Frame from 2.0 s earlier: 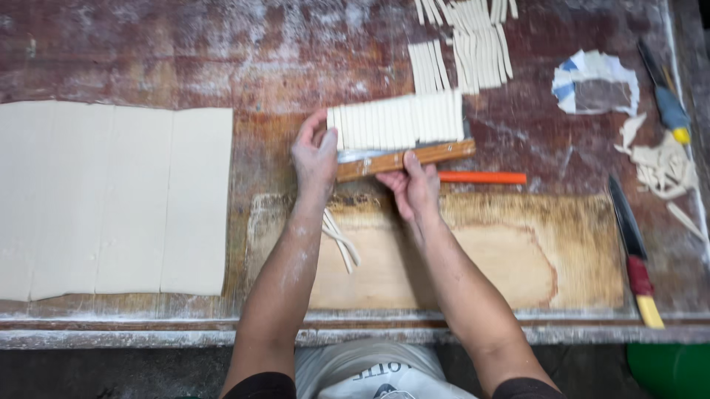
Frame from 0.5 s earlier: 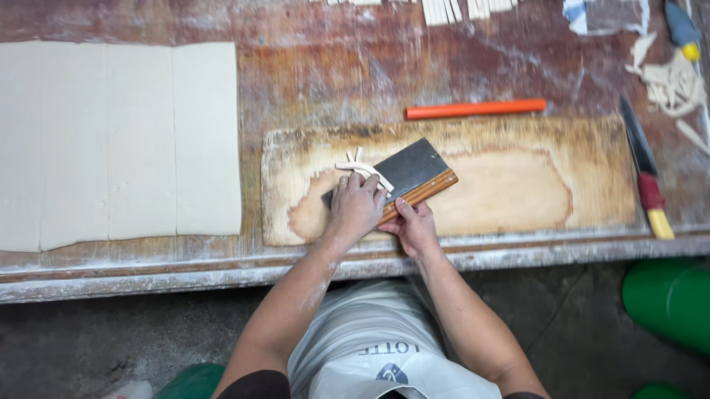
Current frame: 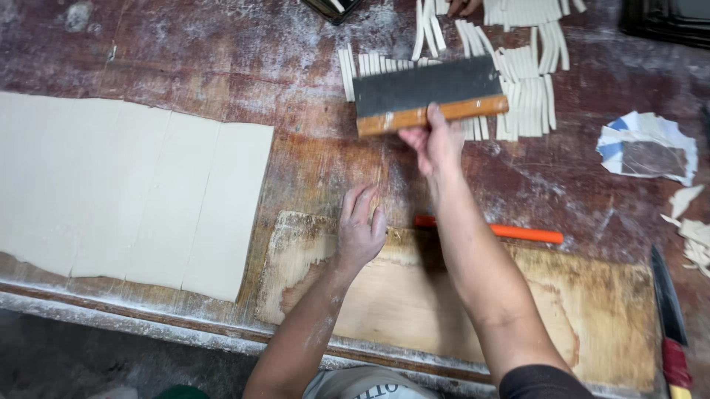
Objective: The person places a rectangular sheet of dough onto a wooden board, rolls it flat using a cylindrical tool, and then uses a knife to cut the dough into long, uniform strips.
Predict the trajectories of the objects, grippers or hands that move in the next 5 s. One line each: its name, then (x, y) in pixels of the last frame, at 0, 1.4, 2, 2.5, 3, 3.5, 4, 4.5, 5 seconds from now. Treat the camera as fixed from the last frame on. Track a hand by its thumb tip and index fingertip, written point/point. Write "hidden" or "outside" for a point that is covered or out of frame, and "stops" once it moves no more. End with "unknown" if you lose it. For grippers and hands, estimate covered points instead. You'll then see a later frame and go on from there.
dough scraper with wooden handle: (430, 95) (400, 162) stops
rectangular piece of dough: (227, 211) (227, 211) (227, 211) (227, 211) (234, 199) (245, 206) (195, 279) (207, 363) (285, 299)
left hand: (379, 208)/(379, 188) (260, 222)/(263, 217) (270, 265)/(271, 266) (251, 293)/(250, 294) (244, 209)/(244, 210) (234, 188)/(237, 184) (203, 266)/(218, 257) (162, 372)/(181, 349) (232, 258)/(264, 255)
right hand: (432, 105)/(435, 112) (249, 141)/(249, 141) (303, 188)/(302, 187) (294, 209)/(296, 208) (252, 141)/(257, 118) (255, 151)/(252, 141) (199, 314)/(200, 301) (209, 271)/(202, 281) (360, 259)/(352, 242)

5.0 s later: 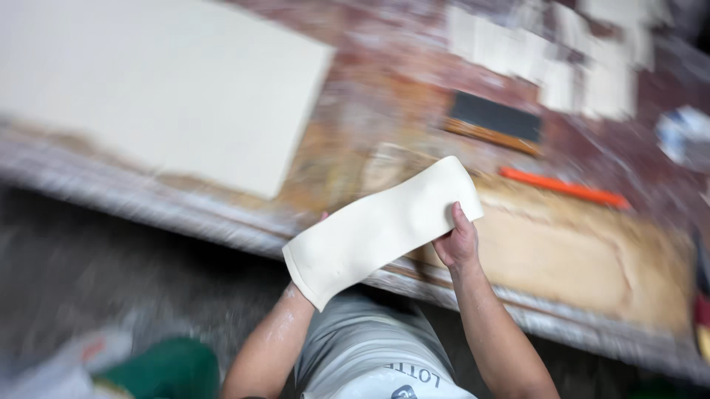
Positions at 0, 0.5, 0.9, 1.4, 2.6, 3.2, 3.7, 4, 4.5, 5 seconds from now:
orange rolling pin: (564, 187) (564, 187) (564, 187) (564, 187) (571, 187) (582, 191) (577, 255) (555, 257) (550, 253) (549, 255)
rectangular piece of dough: (383, 231) (567, 265) (592, 262) (571, 251) (648, 246) stops
left hand: (321, 190)/(347, 194) (441, 202)/(462, 217) (467, 246)/(476, 215) (442, 221)/(441, 198) (537, 247)/(523, 217) (526, 249)/(520, 217) (526, 237)/(533, 208) (537, 271)/(550, 248) (541, 273)/(552, 251) (535, 276)/(552, 256)
right hand: (458, 203)/(446, 189) (628, 303)/(634, 302) (602, 277)/(620, 257) (599, 271)/(615, 263) (560, 199)/(560, 184) (564, 204)/(565, 191) (550, 286)/(564, 280) (518, 283)/(534, 276) (515, 288)/(531, 279) (513, 288)/(530, 280)

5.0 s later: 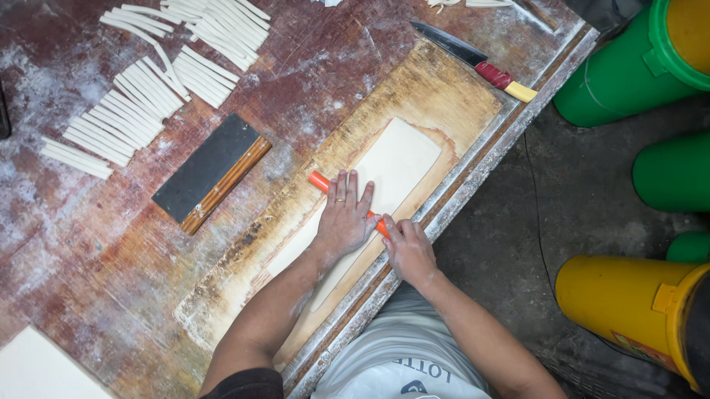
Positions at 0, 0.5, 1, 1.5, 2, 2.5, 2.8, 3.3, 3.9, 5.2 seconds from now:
orange rolling pin: (361, 213) (376, 198) (383, 202) (387, 189) (397, 175) (403, 178) (403, 173) (403, 175) (411, 165) (433, 132)
left hand: (381, 218)/(372, 186) (405, 185)/(405, 156) (399, 199)/(397, 173) (411, 186)/(412, 155) (424, 161)/(429, 137) (425, 175)/(424, 152) (425, 173)/(424, 147) (425, 173)/(422, 146) (442, 154)/(446, 131) (468, 118)/(474, 96)
right hand: (384, 240)/(385, 217) (395, 224)/(393, 202) (397, 224)/(397, 202) (406, 219)/(407, 194) (418, 203)/(421, 179) (434, 182)/(442, 166) (436, 153)/(435, 148) (430, 146)/(429, 137) (434, 193)/(436, 172) (457, 161)/(461, 135)

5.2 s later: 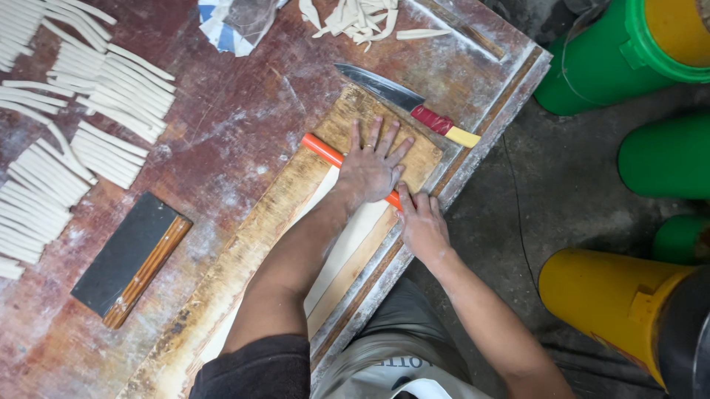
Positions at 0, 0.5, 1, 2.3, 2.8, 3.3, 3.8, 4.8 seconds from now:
orange rolling pin: (369, 183) (367, 175) (314, 267) (281, 299) (278, 310) (261, 333) (246, 350) (248, 348)
left hand: (403, 169)/(411, 141) (384, 173)/(384, 144) (315, 242)/(310, 215) (307, 300)/(306, 265) (307, 296)/(304, 262) (281, 322)/(275, 285) (256, 358)/(254, 323) (258, 339)/(257, 307)
right hand: (398, 212)/(400, 184) (400, 211)/(399, 185) (346, 296)/(346, 272) (317, 331)/(315, 305) (312, 338)/(309, 314) (299, 356)/(293, 332) (288, 375)/(279, 350) (290, 372)/(281, 347)

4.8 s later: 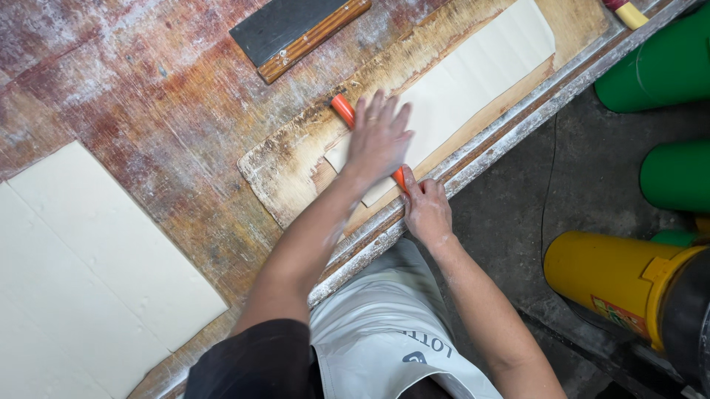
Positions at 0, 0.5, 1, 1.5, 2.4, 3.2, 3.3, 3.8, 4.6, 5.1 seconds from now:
orange rolling pin: (379, 155) (361, 171) (360, 173) (348, 183) (350, 184) (478, 80) (498, 68) (523, 26) outside outside
left hand: (415, 131)/(410, 110) (379, 172)/(379, 141) (403, 162)/(402, 132) (380, 177)/(378, 145) (288, 181)/(266, 155) (471, 108)/(446, 79) (494, 90)/(474, 60) (504, 85)/(486, 57) (504, 44)/(477, 27) (431, 93)/(407, 78)
right hand: (403, 196)/(405, 168) (385, 212)/(386, 184) (382, 221)/(379, 201) (375, 222)/(380, 201) (380, 228)/(387, 206) (494, 132)/(500, 109) (512, 121)/(518, 100) (536, 80)/(540, 58) outside outside

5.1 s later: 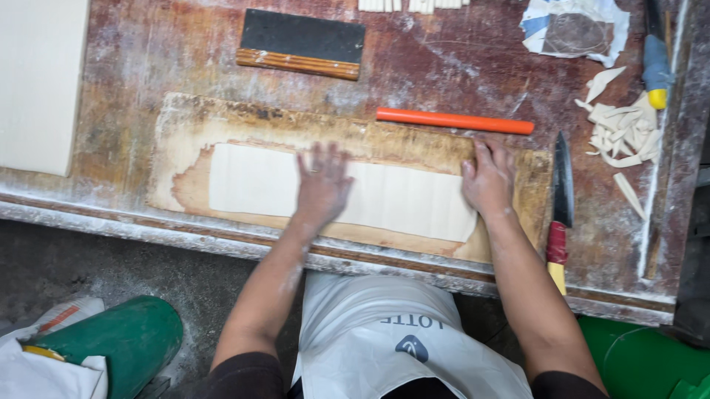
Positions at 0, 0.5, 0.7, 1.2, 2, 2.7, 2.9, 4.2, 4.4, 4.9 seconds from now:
knife with red and yellow handle: (560, 216) (560, 216) (560, 216) (560, 216) (560, 216) (560, 216) (560, 216) (465, 242) (460, 243) (486, 237)
rectangular piece of dough: (349, 193) (348, 191) (343, 191) (346, 191) (352, 195) (349, 193) (345, 192) (335, 188) stops
left hand: (352, 181)/(347, 154) (251, 175)/(242, 156) (242, 174)/(238, 156) (240, 171)/(245, 155) (415, 217)/(416, 184) (358, 168)/(352, 165) (353, 166)/(352, 161) (446, 218)/(450, 210) (445, 217)/(450, 209) (454, 210)/(460, 206)
right hand: (466, 164)/(476, 139) (366, 182)/(381, 160) (338, 186)/(362, 160) (302, 180)/(326, 152) (453, 209)/(476, 191) (446, 202)/(479, 184) (434, 199)/(468, 183) (446, 259)/(456, 249) (441, 263)/(449, 255) (464, 251)/(471, 249)

